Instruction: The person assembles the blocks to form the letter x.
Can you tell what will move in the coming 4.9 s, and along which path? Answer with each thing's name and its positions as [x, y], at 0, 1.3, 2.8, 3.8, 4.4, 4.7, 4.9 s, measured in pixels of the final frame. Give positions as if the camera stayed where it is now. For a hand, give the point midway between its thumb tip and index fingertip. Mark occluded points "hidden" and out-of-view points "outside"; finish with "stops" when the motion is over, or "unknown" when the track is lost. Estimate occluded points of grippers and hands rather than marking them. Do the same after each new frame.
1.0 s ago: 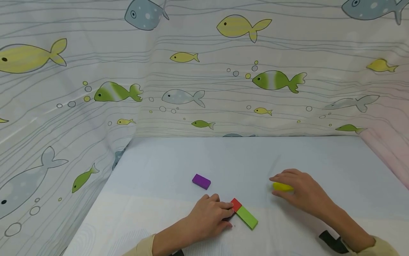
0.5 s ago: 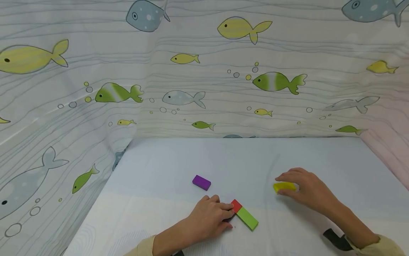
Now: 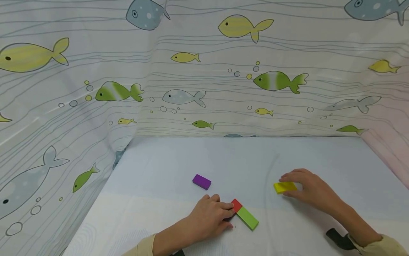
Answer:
yellow rectangular block: [285, 187] [285, 187] [285, 186] [281, 184] [275, 183] [272, 183] [269, 183]
right hand: [280, 189] [281, 191] [283, 188] [279, 185] [273, 185] [270, 184] [268, 185]

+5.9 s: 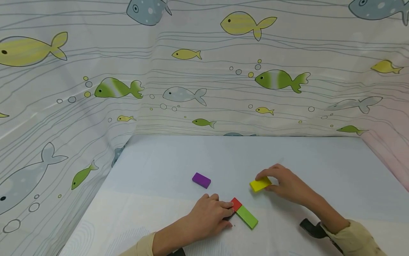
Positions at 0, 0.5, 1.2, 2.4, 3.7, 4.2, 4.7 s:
yellow rectangular block: [261, 184] [256, 186] [251, 190] [246, 194] stops
right hand: [258, 186] [254, 188] [249, 192] [243, 195] [241, 197] [242, 197] [240, 204]

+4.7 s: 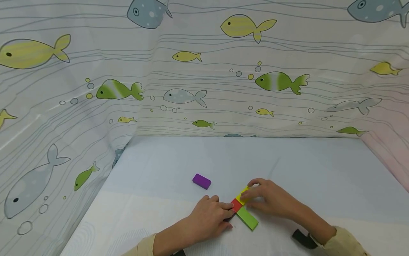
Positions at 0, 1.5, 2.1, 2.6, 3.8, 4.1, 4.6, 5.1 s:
left hand: [230, 223] [230, 223] [231, 222] [231, 221] [207, 192] [203, 188] [201, 185] [199, 185]

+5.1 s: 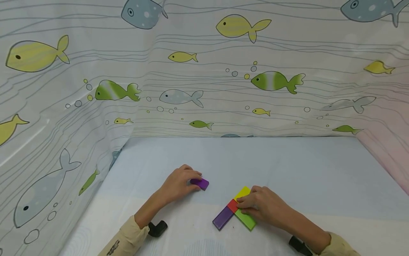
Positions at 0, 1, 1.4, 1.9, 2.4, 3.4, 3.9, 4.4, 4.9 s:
bright purple rectangular block: [200, 183] [202, 183] [206, 185] [212, 187] [218, 192] [223, 196] stops
left hand: [197, 186] [198, 185] [202, 188] [209, 190] [214, 194] [219, 198] stops

